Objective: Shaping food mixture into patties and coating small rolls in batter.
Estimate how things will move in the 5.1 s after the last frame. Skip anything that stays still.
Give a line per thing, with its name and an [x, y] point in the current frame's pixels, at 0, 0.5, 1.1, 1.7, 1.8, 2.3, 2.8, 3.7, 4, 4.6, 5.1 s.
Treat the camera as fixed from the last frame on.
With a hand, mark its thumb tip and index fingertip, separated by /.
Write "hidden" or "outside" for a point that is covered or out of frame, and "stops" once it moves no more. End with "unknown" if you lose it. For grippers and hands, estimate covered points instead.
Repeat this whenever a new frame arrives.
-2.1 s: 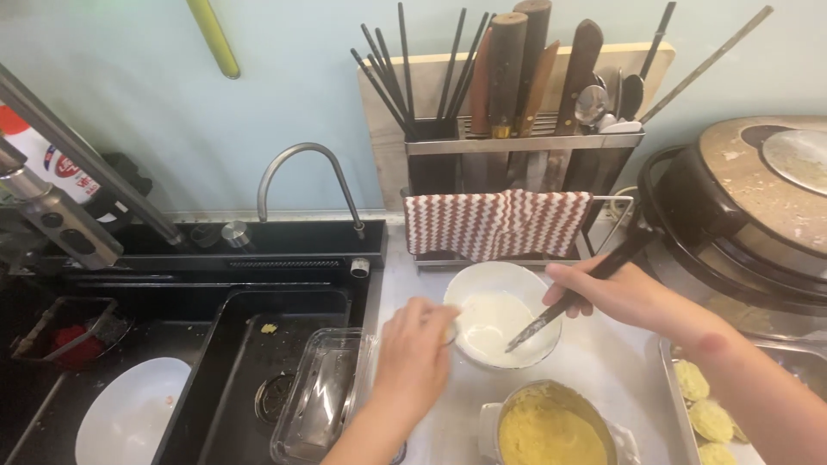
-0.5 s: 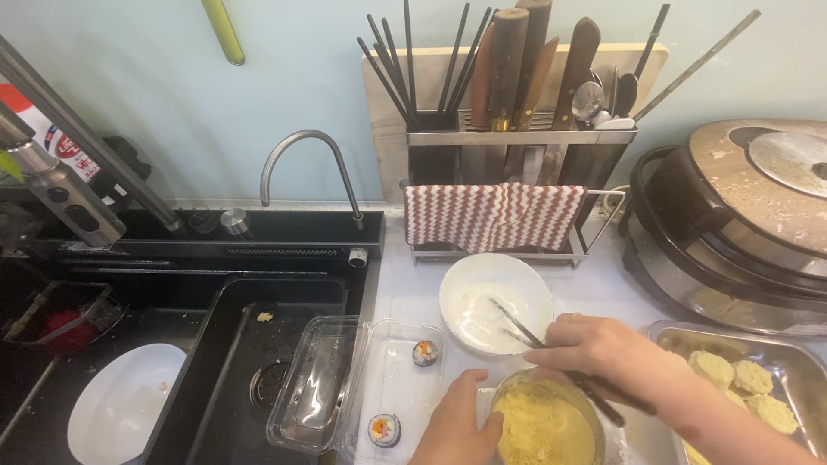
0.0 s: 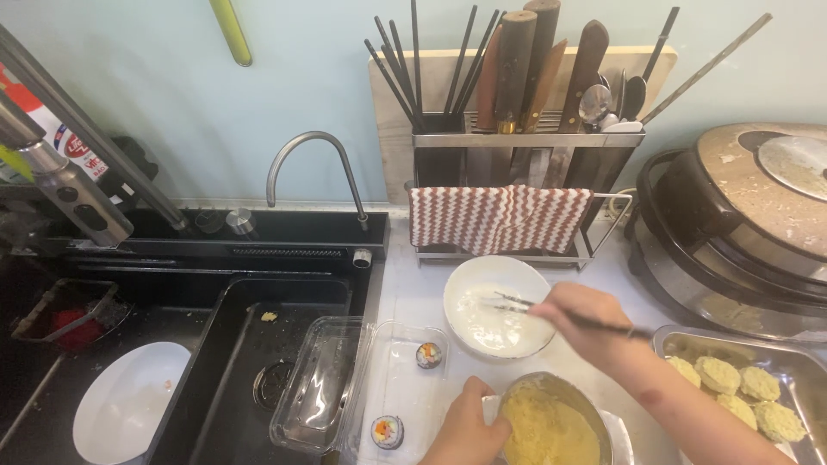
pair of black chopsticks: [575, 319] [628, 302] [649, 299] [639, 321] [671, 261] [519, 246] [507, 256] stops
small metal pot of yellow crumbs: [553, 426] [525, 417] [493, 400] [489, 361] [506, 394] [496, 386] [543, 437] [554, 444] stops
small sushi roll slice: [488, 304] [506, 289] [516, 290] [471, 361] [489, 401] [497, 396] [537, 439] hidden hidden hidden hidden
left hand: [502, 421]/[489, 397] [470, 415]/[459, 399] [438, 392]/[434, 372] [436, 352]/[426, 336] [448, 379]/[442, 357] [445, 379]/[429, 363] [490, 418]/[479, 400] [508, 422]/[498, 414] stops
right hand: [534, 313]/[551, 313] [646, 271]/[619, 294] [652, 268]/[627, 289] [651, 315]/[634, 322] [660, 224]/[629, 259] [499, 233]/[524, 271] [573, 421]/[533, 399] outside/[524, 420] [548, 464]/[522, 422] outside/[523, 423] outside/[509, 418]

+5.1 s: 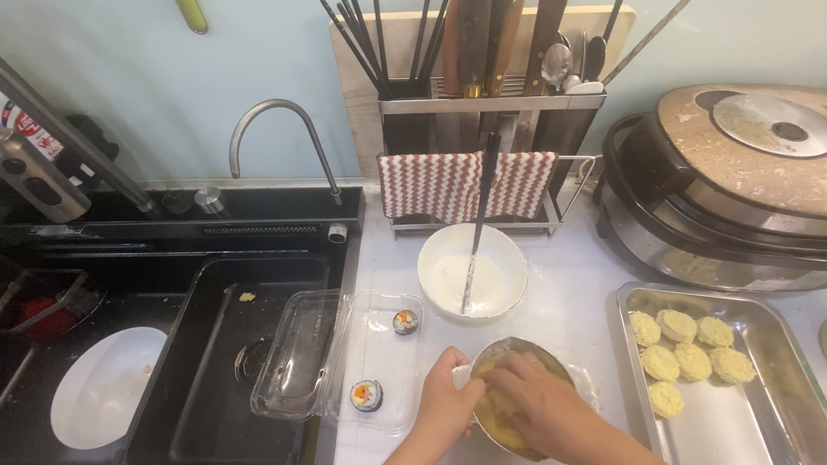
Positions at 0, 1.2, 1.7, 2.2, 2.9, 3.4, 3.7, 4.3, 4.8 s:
small sushi roll slice: hidden [515, 386] [510, 385] [506, 384] [496, 377] [497, 380] [497, 382] [498, 385] [509, 374]
right hand: [509, 424]/[483, 379] [506, 391]/[491, 370] [510, 428]/[495, 382] [512, 439]/[484, 391] [501, 395]/[486, 358] [513, 436]/[488, 390] [510, 437]/[485, 390] [502, 405]/[487, 372] [511, 387]/[501, 360]

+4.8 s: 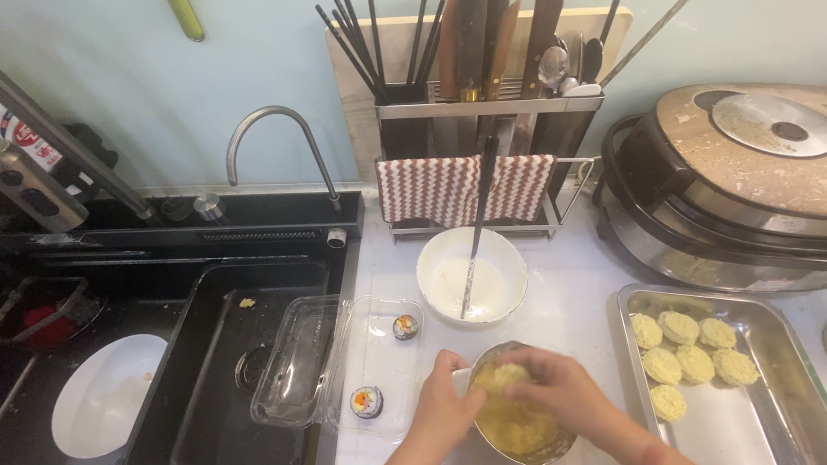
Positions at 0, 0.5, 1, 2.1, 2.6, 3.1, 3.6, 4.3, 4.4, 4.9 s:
pair of black chopsticks: [478, 227] [478, 227] [478, 227] [478, 227] [478, 227] [478, 227] [531, 242] [535, 313] [536, 298] [591, 285]
small sushi roll slice: [510, 378] [526, 382] [635, 381] hidden [715, 415] stops
small sushi roll slice: [367, 402] [367, 402] [367, 402] [367, 402] [375, 400] [383, 399] [448, 283] [451, 273] [452, 274] [459, 277]
left hand: [480, 388]/[463, 371] [530, 412]/[513, 347] [603, 449]/[557, 338] [570, 405]/[557, 390] [397, 384]/[399, 362] [383, 414]/[381, 391] [446, 297]/[451, 265] [466, 382]/[453, 350] [470, 386]/[453, 352] [478, 387]/[467, 366]
right hand: [512, 392]/[501, 365] [532, 380]/[501, 365] [644, 376]/[606, 360] [650, 388]/[640, 367] [541, 398]/[519, 381] [492, 233]/[497, 232] [506, 229]/[514, 253] [497, 325]/[493, 306] [511, 304]/[504, 295] [552, 281]/[549, 276]

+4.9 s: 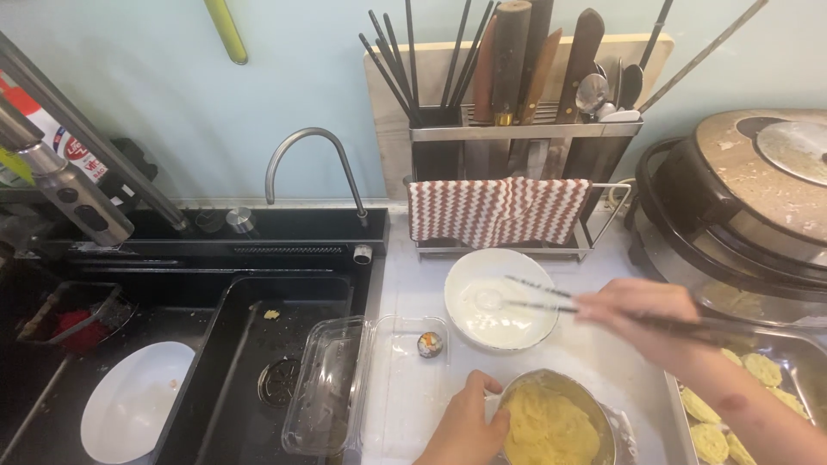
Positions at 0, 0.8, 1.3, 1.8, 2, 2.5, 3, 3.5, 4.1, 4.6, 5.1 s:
pair of black chopsticks: [627, 315] [566, 311] [620, 290] [634, 295] [638, 297] [671, 354] [673, 230] [508, 249] stops
small metal pot of yellow crumbs: [556, 425] [552, 427] [547, 421] [538, 419] [537, 420] [515, 396] [506, 382] [543, 419] [563, 440] [553, 430] [551, 428]
small sushi roll slice: [488, 300] [479, 291] [498, 277] [511, 290] [513, 291] [510, 362] [503, 389] [530, 413] [565, 434] hidden hidden
left hand: [504, 413]/[492, 390] [504, 407]/[489, 396] [498, 410]/[485, 399] [488, 410]/[476, 399] [485, 410]/[473, 399] [461, 384]/[452, 372] [464, 386]/[456, 375] [483, 406]/[476, 396] [512, 416]/[501, 410] [507, 408]/[497, 402] [506, 407]/[495, 403]
right hand: [585, 308]/[582, 303] [534, 308]/[534, 307] [640, 263]/[607, 284] [655, 266]/[621, 289] [658, 268]/[625, 290] [671, 330]/[657, 347] [683, 175]/[638, 222] [500, 245]/[529, 265] [573, 438]/[546, 414] [550, 438]/[533, 422] [547, 449]/[524, 431]

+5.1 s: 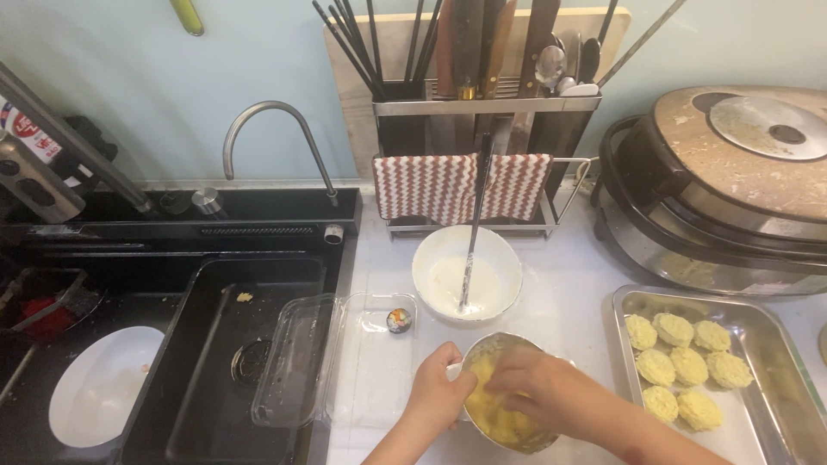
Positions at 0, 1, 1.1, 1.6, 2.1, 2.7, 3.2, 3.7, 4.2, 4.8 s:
right hand: [511, 413]/[489, 398] [505, 415]/[500, 364] [507, 422]/[491, 353] [502, 411]/[483, 381] [506, 417]/[481, 386] [505, 434]/[495, 377] [498, 421]/[483, 370] [502, 413]/[482, 377] [502, 421]/[478, 364] [499, 409]/[478, 369]

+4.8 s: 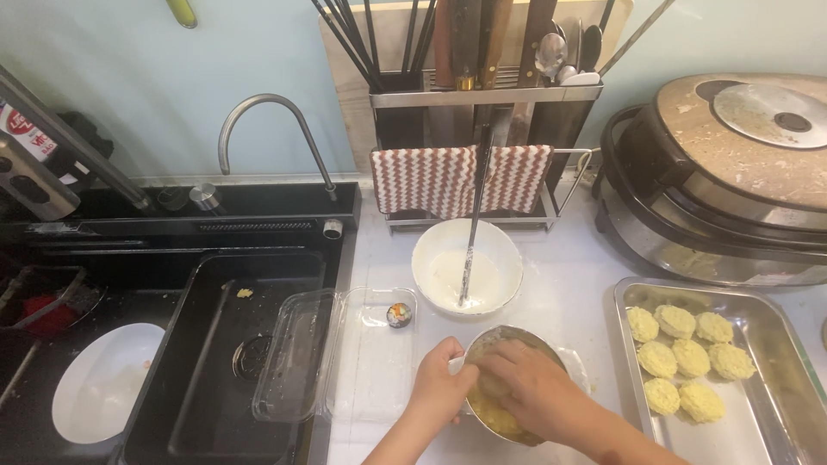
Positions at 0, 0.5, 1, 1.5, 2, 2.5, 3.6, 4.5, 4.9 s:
small sushi roll slice: [497, 379] [496, 377] [501, 370] [510, 371] hidden hidden [570, 360] [745, 394] hidden
left hand: [473, 368]/[467, 366] [473, 367]/[464, 365] [473, 367]/[464, 365] [475, 368]/[465, 367] [474, 367]/[466, 366] [474, 371]/[462, 365] [557, 408]/[523, 328] [688, 432]/[694, 376] [632, 395]/[638, 349]
right hand: [498, 403]/[477, 363] [501, 403]/[479, 356] [505, 377]/[487, 344] [506, 361]/[490, 353] [510, 399]/[491, 363] [508, 416]/[482, 381] [581, 354]/[544, 343] [755, 424]/[753, 367] [691, 387]/[689, 352]

